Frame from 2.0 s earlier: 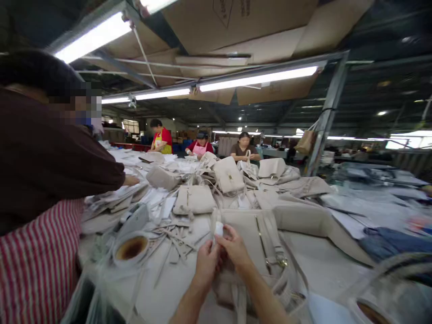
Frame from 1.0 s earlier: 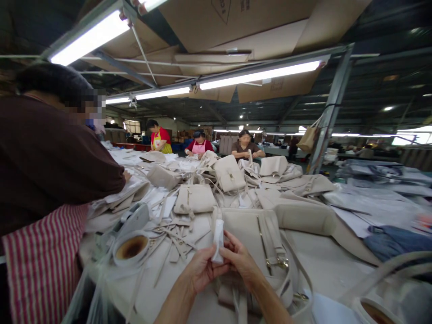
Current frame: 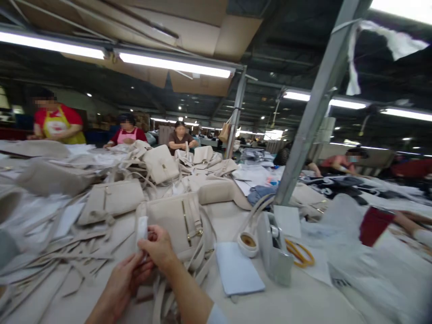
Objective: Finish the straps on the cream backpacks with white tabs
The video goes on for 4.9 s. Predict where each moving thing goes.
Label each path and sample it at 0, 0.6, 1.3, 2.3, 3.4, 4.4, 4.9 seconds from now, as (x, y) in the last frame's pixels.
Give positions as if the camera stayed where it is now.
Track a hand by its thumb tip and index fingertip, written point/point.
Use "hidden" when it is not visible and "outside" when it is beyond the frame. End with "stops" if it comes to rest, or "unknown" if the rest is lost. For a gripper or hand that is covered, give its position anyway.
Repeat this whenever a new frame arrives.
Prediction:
cream backpack: (169, 232) (170, 237) (170, 238) (165, 236) (166, 234) (166, 238) (163, 240)
left hand: (149, 255)/(151, 252) (149, 255)/(150, 255) (148, 255)/(149, 258) (140, 250)/(149, 259) (134, 246)/(146, 244) (137, 251)/(112, 248) (127, 259)/(119, 263)
right hand: (136, 243)/(141, 233) (285, 240)/(289, 253) (269, 278)/(278, 292) (145, 254)/(149, 259) (139, 255)/(140, 255) (129, 253)/(131, 251) (131, 251)/(132, 252)

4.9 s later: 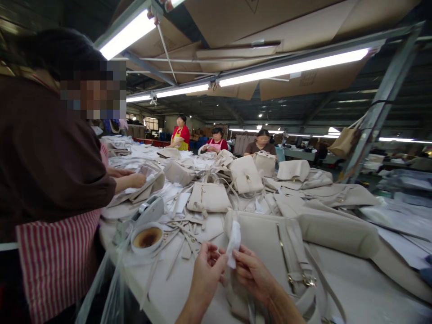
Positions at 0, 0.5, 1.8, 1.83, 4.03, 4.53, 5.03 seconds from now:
cream backpack: (262, 257) (263, 258) (264, 251) (264, 249) (263, 251) (264, 248) (264, 245)
white paper wrap: hidden hidden hidden hidden hidden (338, 290) (297, 260)
left hand: (228, 255)/(219, 254) (225, 254)/(229, 258) (300, 249)/(298, 255) (300, 247)/(299, 254) (307, 264)/(295, 256) (301, 247)/(293, 250) (295, 254)/(286, 251)
right hand: (232, 250)/(229, 251) (229, 251)/(227, 253) (305, 261)/(308, 265) (303, 259)/(306, 264) unknown

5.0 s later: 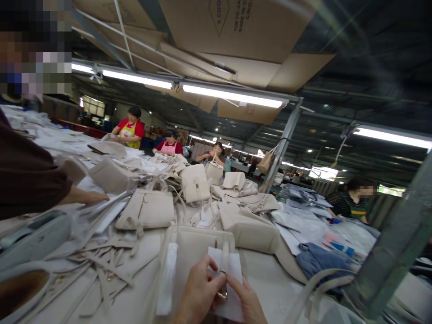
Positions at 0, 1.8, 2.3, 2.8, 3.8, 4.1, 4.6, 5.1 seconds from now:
cream backpack: (199, 270) (199, 276) (200, 275) (199, 274) (202, 274) (200, 275) (196, 279) (195, 278)
white paper wrap: (227, 283) (219, 284) (219, 282) (220, 281) (223, 282) (221, 281) (217, 291) (216, 284)
left hand: (227, 275)/(219, 274) (227, 280)/(225, 273) (226, 270)/(224, 270) (227, 267)/(225, 267) (231, 264)/(226, 277) (230, 262)/(223, 271) (231, 263)/(224, 270) (225, 261)/(220, 269)
right hand: (227, 273)/(220, 269) (225, 275)/(221, 275) (221, 279)/(222, 274) (226, 264)/(224, 276) (223, 269)/(223, 278) (222, 274)/(218, 277) (227, 255)/(230, 273) (216, 274)/(220, 276)

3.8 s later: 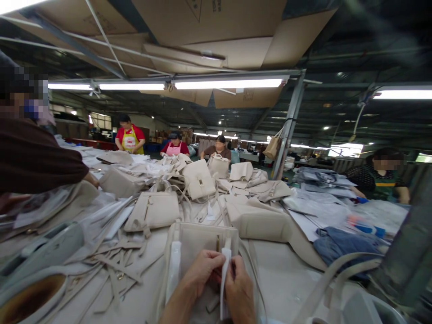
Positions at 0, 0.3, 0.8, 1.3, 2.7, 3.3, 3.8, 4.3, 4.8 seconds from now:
cream backpack: (204, 268) (201, 269) (197, 273) stops
white paper wrap: (225, 274) (223, 274) (218, 283) (218, 277) (223, 277) (225, 279) (222, 276) (220, 279) (220, 274)
left hand: (230, 256)/(228, 269) (230, 254)/(226, 264) (229, 255)/(225, 262) (224, 253)/(222, 261) (228, 264)/(226, 270) (228, 263)/(225, 272) (227, 261)/(226, 268) (225, 250)/(225, 268) (224, 251)/(228, 270)
right hand: (225, 261)/(226, 270) (224, 267)/(221, 269) (227, 247)/(232, 265) (217, 267)/(221, 269) unknown

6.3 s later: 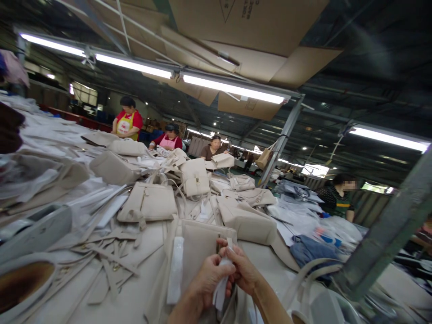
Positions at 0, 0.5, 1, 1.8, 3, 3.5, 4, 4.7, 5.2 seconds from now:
cream backpack: (200, 266) (201, 268) (203, 277) (201, 273) (198, 276) (201, 277) stops
white paper wrap: (223, 277) (227, 275) (231, 280) (224, 273) (226, 276) (230, 275) (232, 277) (231, 280) (230, 272)
left hand: (236, 266)/(230, 263) (243, 270)/(236, 262) (231, 282)/(237, 288) (230, 277)/(225, 284) (237, 294)/(231, 302) (237, 296)/(230, 302) (235, 309)/(237, 304) (234, 284)/(234, 300) (231, 280)/(231, 291)
right hand: (226, 246)/(220, 242) (227, 251)/(223, 247) (235, 284)/(227, 262) unknown

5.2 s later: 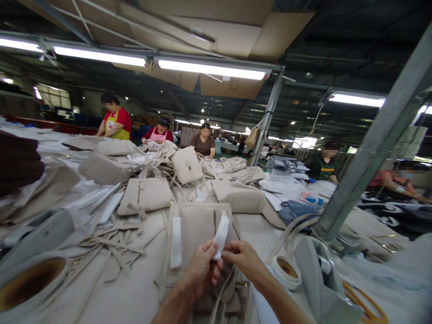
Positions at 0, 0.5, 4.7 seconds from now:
left hand: (220, 241)/(223, 250) (223, 243)/(216, 233) unknown

